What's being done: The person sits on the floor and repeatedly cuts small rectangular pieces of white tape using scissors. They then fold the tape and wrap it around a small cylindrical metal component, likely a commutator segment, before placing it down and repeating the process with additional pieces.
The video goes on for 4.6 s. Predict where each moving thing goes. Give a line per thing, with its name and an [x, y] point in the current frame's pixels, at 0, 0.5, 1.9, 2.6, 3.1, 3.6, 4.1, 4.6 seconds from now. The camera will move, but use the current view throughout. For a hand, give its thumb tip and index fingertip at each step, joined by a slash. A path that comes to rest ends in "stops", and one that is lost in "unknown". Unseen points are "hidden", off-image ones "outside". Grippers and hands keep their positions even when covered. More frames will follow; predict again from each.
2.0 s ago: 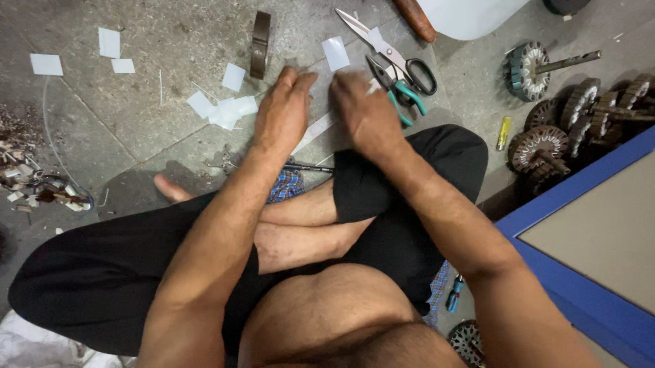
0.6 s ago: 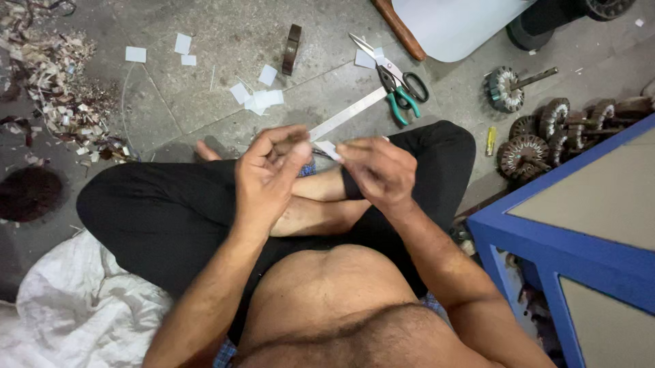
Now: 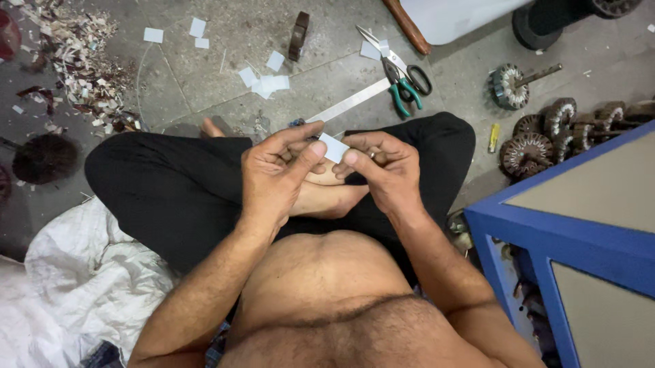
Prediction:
small white insulation piece: [333, 148] [338, 161] [348, 183] [354, 180] [356, 179] [365, 169] [360, 177] [363, 175]
left hand: [321, 148]/[319, 127] [329, 163]/[330, 148] [344, 185]/[342, 173] [347, 177]/[345, 166] [352, 178]/[347, 166] [347, 178]/[350, 163] stops
right hand: [351, 154]/[347, 140] [365, 149]/[352, 140] [355, 185]/[355, 175] [358, 175]/[360, 170] [361, 173]/[364, 169] [369, 180]/[374, 156] [363, 178]/[367, 167] [368, 174]/[370, 164]

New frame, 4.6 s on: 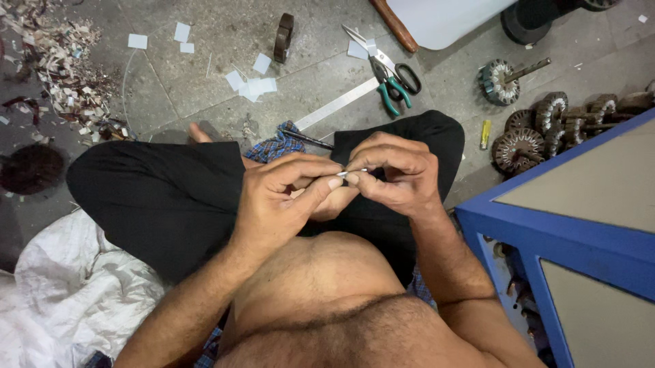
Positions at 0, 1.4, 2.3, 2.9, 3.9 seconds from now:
small white insulation piece: [343, 176] [345, 181] [341, 183] [347, 175] [335, 72]
teal-handled pliers: [390, 87] [390, 87] [390, 87] [390, 87] [387, 68]
left hand: [333, 182]/[334, 166] [338, 185]/[337, 175] [333, 186]/[332, 178] [336, 178]/[336, 169] [331, 90]/[332, 81]
right hand: [350, 175]/[351, 164] [351, 183]/[354, 174] [349, 183]/[349, 175] [357, 171]/[356, 165] [383, 85]/[392, 73]

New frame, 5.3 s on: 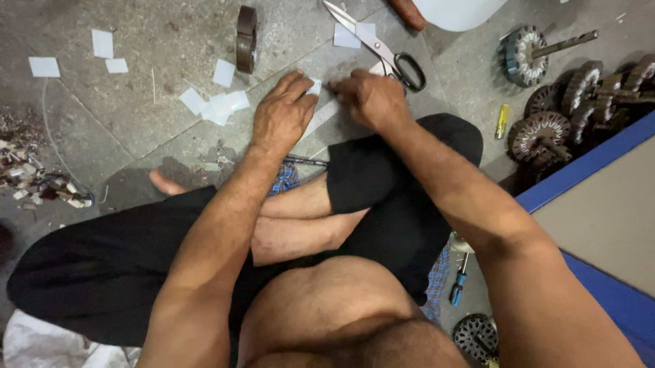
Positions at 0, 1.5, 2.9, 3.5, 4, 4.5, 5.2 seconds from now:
small white insulation piece: [314, 89] [316, 94] [295, 120] [297, 82] [301, 95] stops
teal-handled pliers: [343, 91] [341, 96] [374, 93] stops
brown metal ring core: [246, 39] [246, 39] [246, 39] [275, 73] [291, 88] [290, 92] [287, 83]
left hand: [311, 106]/[313, 99] [309, 108]/[312, 102] [275, 114]/[266, 100] [284, 99]/[274, 85] [303, 117]/[290, 98] [282, 90]/[280, 84] [281, 91]/[279, 73]
right hand: [341, 96]/[331, 84] [343, 100]/[336, 90] [301, 128]/[299, 114] [302, 89]/[306, 80] [306, 96]/[306, 87] [306, 102]/[305, 86] [304, 91]/[306, 79]

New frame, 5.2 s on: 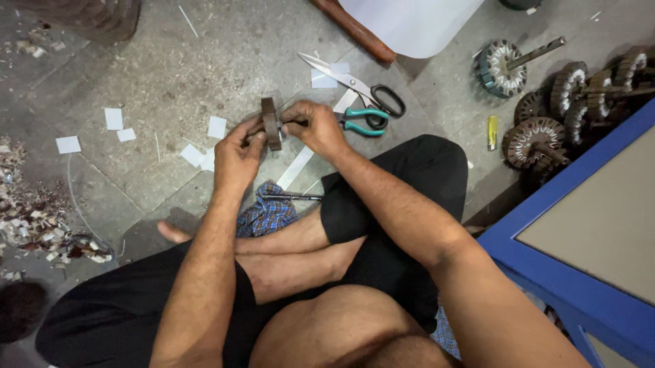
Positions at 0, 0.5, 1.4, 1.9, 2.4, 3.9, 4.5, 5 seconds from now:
left hand: [262, 133]/[259, 118] [261, 139]/[260, 125] [262, 143]/[265, 134] [266, 146]/[267, 138] [260, 135]/[263, 131] [264, 130]/[261, 108] [283, 154]/[269, 129] [281, 151]/[268, 128]
right hand: [286, 129]/[286, 119] [284, 133]/[283, 124] [290, 140]/[284, 132] [292, 136]/[285, 133] [286, 133]/[285, 132] [287, 121]/[286, 122] [288, 133]/[283, 128] [290, 137]/[284, 129]

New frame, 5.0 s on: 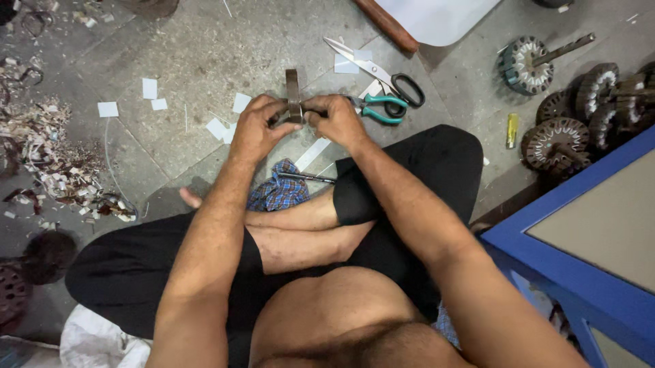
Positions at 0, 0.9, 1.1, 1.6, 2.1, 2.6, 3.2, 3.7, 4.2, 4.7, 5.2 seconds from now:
brown metal ring core: [294, 95] [289, 83] [290, 83] [290, 84] [278, 82] stops
small white insulation piece: hidden hidden hidden hidden hidden hidden [213, 146] [282, 267] [286, 251] [313, 286] [314, 293]
left hand: [298, 130]/[287, 106] [293, 116]/[284, 105] [292, 115]/[283, 102] [292, 113]/[282, 100] [166, 172]/[159, 161] [150, 150]/[141, 138] [134, 152]/[123, 138] [275, 254]/[286, 238] [276, 259]/[276, 239] [304, 289]/[308, 272] [305, 306]/[305, 294]
right hand: [307, 117]/[302, 108] [307, 116]/[298, 103] [320, 122]/[299, 105] [315, 124]/[296, 103] [288, 144]/[282, 136] [206, 150]/[203, 130] [216, 146]/[209, 125] [285, 271]/[280, 264] [303, 254]/[298, 239] [324, 291]/[315, 290] [326, 290]/[321, 281]

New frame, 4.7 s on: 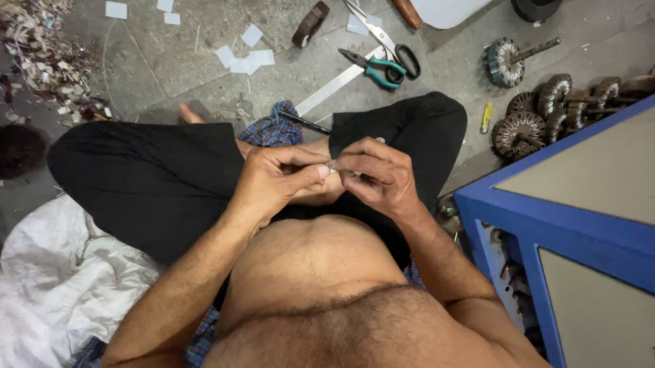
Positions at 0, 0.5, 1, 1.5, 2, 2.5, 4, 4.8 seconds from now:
small white insulation piece: [332, 167] [334, 169] [333, 180] [333, 174] [334, 164] [333, 166] [350, 171] [345, 173]
thin pale stick: hidden hidden hidden hidden [306, 166] hidden [366, 165] [357, 165]
left hand: [322, 171]/[325, 161] [327, 175]/[329, 164] [329, 178]/[329, 169] [324, 171]/[320, 162] [324, 168]/[323, 155] [325, 171]/[326, 157] [342, 176]/[347, 164] [335, 171]/[340, 166]
right hand: [342, 172]/[339, 161] [341, 175]/[341, 162] [340, 175]/[342, 166] [337, 171]/[340, 163] [338, 164]/[343, 154] [342, 169]/[340, 153] [358, 170]/[360, 158] [353, 174]/[354, 164]

